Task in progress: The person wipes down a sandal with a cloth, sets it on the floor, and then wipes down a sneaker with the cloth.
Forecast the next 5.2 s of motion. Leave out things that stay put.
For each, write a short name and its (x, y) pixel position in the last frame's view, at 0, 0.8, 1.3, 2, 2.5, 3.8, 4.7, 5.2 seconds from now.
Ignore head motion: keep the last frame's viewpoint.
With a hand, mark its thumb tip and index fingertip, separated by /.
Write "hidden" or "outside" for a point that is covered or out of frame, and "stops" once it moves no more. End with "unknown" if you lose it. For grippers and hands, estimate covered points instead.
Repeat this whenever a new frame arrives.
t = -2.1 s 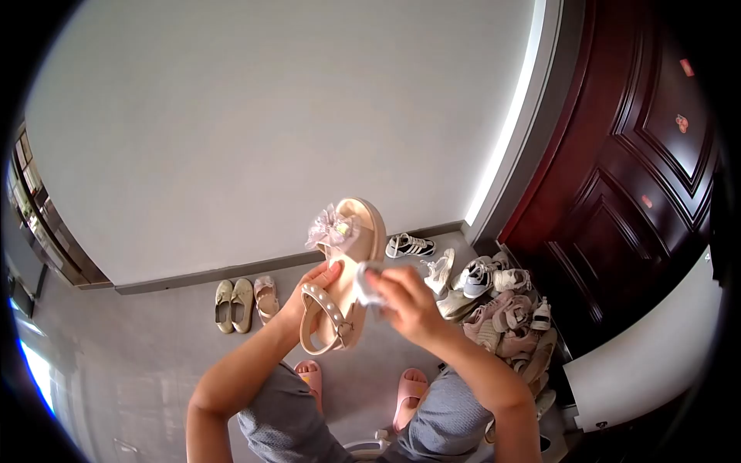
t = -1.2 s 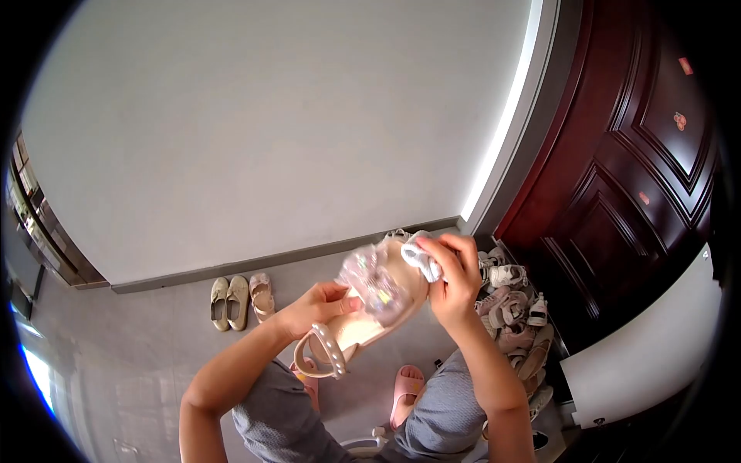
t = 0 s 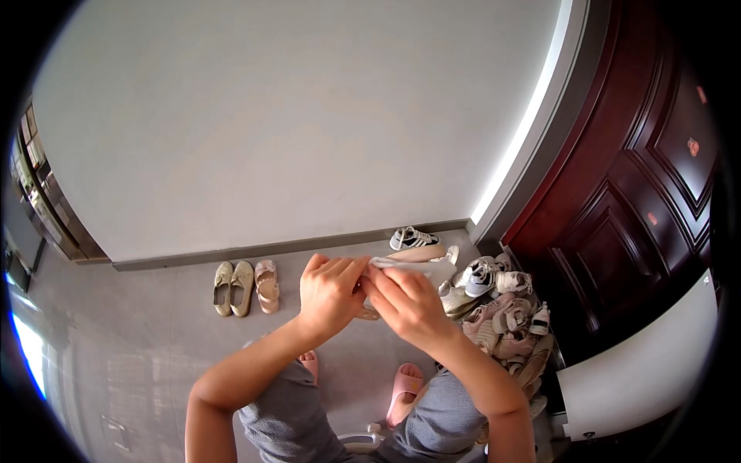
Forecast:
pink sandal with bow and pearls: (387, 259) (380, 262) (383, 261) (377, 262) (372, 265) (383, 266) (383, 272) (388, 264)
white cloth: (405, 267) (419, 253) (433, 251) (422, 253) (409, 259) (435, 272) (416, 262) (401, 257)
left hand: (366, 279)/(367, 260) (371, 272)/(366, 254) (372, 272)/(364, 253) (371, 270)/(363, 253) (367, 271)/(358, 254) (367, 269)/(360, 250) (371, 262)/(384, 267) (370, 265)/(381, 253)
right hand: (378, 295)/(368, 278) (425, 261)/(418, 240) (435, 256)/(433, 233) (424, 264)/(423, 244) (400, 284)/(392, 270) (445, 263)/(441, 253) (403, 282)/(396, 269) (414, 277)/(416, 251)

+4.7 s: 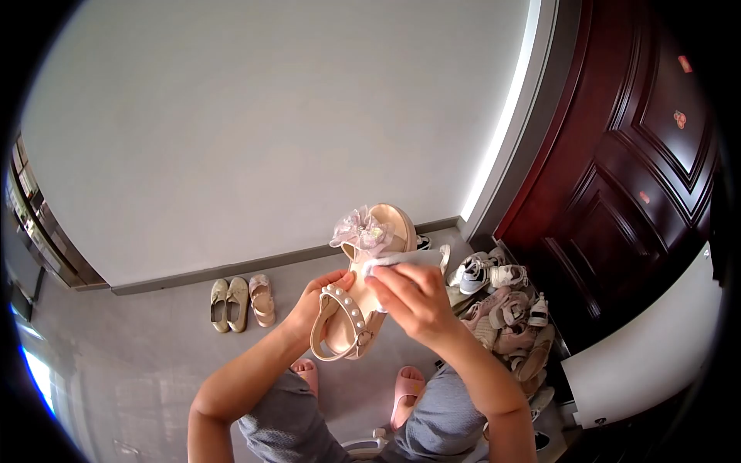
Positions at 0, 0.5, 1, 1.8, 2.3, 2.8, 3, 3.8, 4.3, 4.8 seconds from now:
pink sandal with bow and pearls: (362, 280) (366, 273) (366, 270) (368, 266) (365, 260) (355, 256) (353, 254) (339, 244) (333, 243) (353, 244)
white cloth: (391, 269) (374, 265) (356, 274) (355, 271) (381, 300) (379, 280) (368, 317) (352, 320) (371, 326) (355, 293)
left hand: (349, 271)/(364, 275) (348, 275)/(359, 262) (325, 262)/(370, 272) (332, 256)/(365, 258) (339, 257)/(357, 243) (332, 253)/(362, 250) (331, 249)/(360, 249) (319, 247)/(345, 240) (309, 236)/(342, 227) (345, 253)/(337, 221)
right hand: (381, 290)/(371, 278) (391, 283)/(389, 258) (369, 300)/(360, 277) (374, 302)/(357, 276) (391, 292)/(375, 274) (388, 300)/(376, 269) (376, 327)/(369, 295) (360, 326)/(345, 307) (371, 327)/(365, 298) (367, 305)/(354, 273)

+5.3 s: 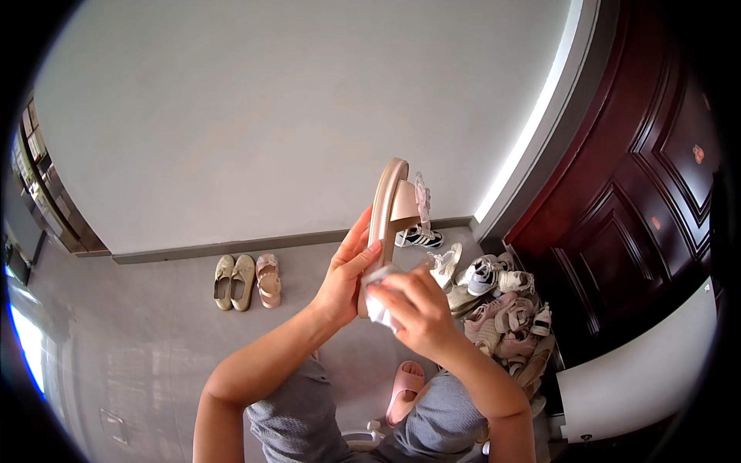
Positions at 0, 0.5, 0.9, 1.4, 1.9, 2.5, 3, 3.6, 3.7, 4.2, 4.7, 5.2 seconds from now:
pink sandal with bow and pearls: (386, 236) (384, 234) (381, 233) (365, 221) (353, 228) (348, 226) (354, 229) (357, 229) (358, 226) (364, 226) (340, 223) (342, 225)
white cloth: (379, 296) (392, 282) (392, 293) (409, 292) (432, 271) (435, 258) (400, 273) (384, 285) (396, 281) (444, 297) (375, 290) (381, 281)
left hand: (375, 241)/(371, 209) (374, 240)/(371, 211) (365, 234)/(369, 209) (346, 219)/(356, 208) (337, 219)/(354, 215) (334, 219)/(344, 211) (335, 221)/(373, 217) (335, 226)/(378, 226) (334, 222)/(377, 216) (343, 219)/(379, 210) (315, 220)/(363, 211) (318, 220)/(366, 217)
right hand: (388, 311)/(375, 288) (407, 290)/(397, 263) (401, 302)/(386, 275) (422, 282)/(413, 266) (423, 275)/(439, 245) (436, 266)/(440, 236) (396, 293)/(388, 264) (380, 306)/(364, 288) (391, 300)/(381, 284) (435, 297)/(454, 270) (388, 297)/(379, 275) (387, 290)/(379, 261)

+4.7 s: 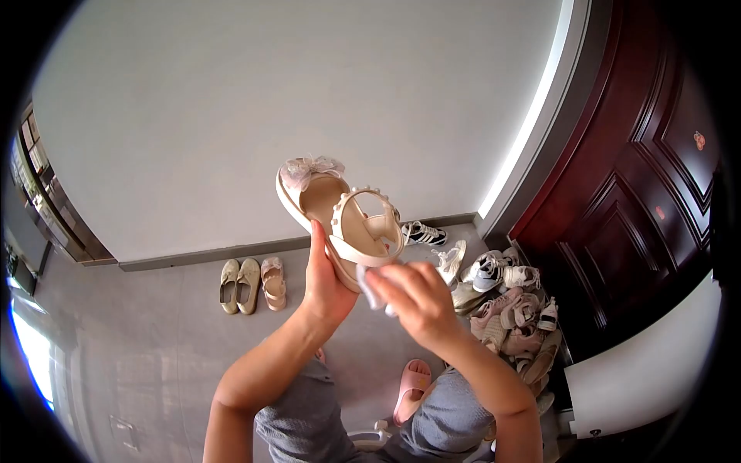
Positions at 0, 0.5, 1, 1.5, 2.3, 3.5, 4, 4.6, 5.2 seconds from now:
pink sandal with bow and pearls: (337, 225) (339, 226) (343, 215) (362, 218) (362, 222) (385, 243) (387, 258) (353, 248) (346, 239)
white cloth: (373, 289) (378, 280) (432, 271) (387, 296) (377, 295) (382, 253) (396, 256) (446, 249) (423, 249)
left hand: (313, 222)/(360, 211) (316, 222)/(364, 217) (322, 217)/(350, 211) (355, 225)/(354, 210) (333, 220)/(379, 219) (379, 263)/(386, 239) (381, 275)/(390, 248) (340, 240)/(350, 233) (339, 240)/(337, 230)
right hand: (386, 297)/(376, 274) (386, 289)/(376, 261) (436, 272)/(436, 244) (389, 293)/(381, 271) (380, 293)/(371, 278) (401, 268)/(382, 244) (408, 260)/(401, 234) (459, 236)/(457, 218) (429, 258)/(419, 226)

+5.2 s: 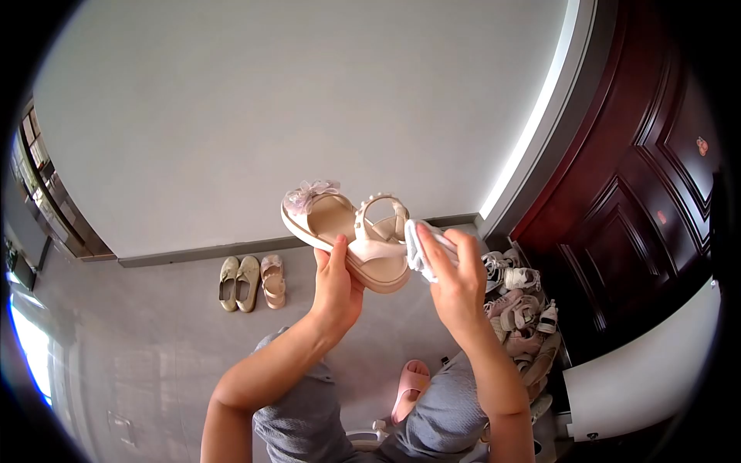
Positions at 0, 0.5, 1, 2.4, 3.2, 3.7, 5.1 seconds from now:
pink sandal with bow and pearls: (347, 237) (353, 229) (351, 228) (359, 230) (348, 240) (357, 251) (368, 285)
white cloth: (425, 249) (381, 265) (382, 263) (404, 265) (397, 273) (405, 298) (378, 313)
left hand: (340, 238)/(338, 228) (356, 239)/(342, 222) (352, 237)/(339, 219) (383, 262)/(353, 220) (372, 261)/(360, 234) (359, 242)/(356, 231) (323, 221)/(398, 266)
right hand: (431, 258)/(422, 225) (386, 281)/(372, 257) (384, 279)/(371, 256) (408, 270)/(396, 250) (407, 285)/(388, 259) (406, 299)/(395, 247) (385, 320)/(367, 315)

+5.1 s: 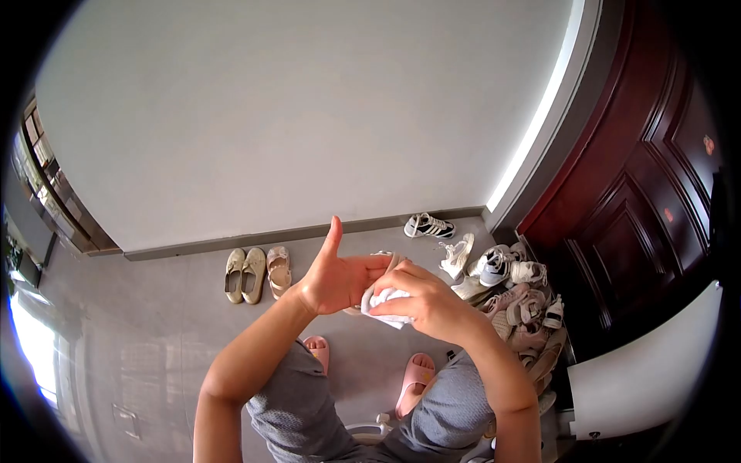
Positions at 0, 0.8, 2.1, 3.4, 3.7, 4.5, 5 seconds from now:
pink sandal with bow and pearls: (376, 278) (374, 295) (376, 280) (389, 232) (389, 222) (388, 230) (384, 233)
white cloth: (386, 306) (392, 305) (413, 285) (439, 247) (401, 257) (411, 284) (406, 264)
left hand: (331, 212)/(406, 258) (348, 229)/(401, 272) (333, 209)/(340, 256) (365, 243)/(370, 229) (363, 236)/(370, 220) (364, 238)/(369, 223) (365, 239)/(371, 230)
right hand: (392, 313)/(374, 307) (394, 304)/(371, 295) (419, 293)/(411, 269) (440, 246)/(448, 222) (401, 279)/(394, 254) (418, 267)/(427, 265) (408, 246)/(406, 228)

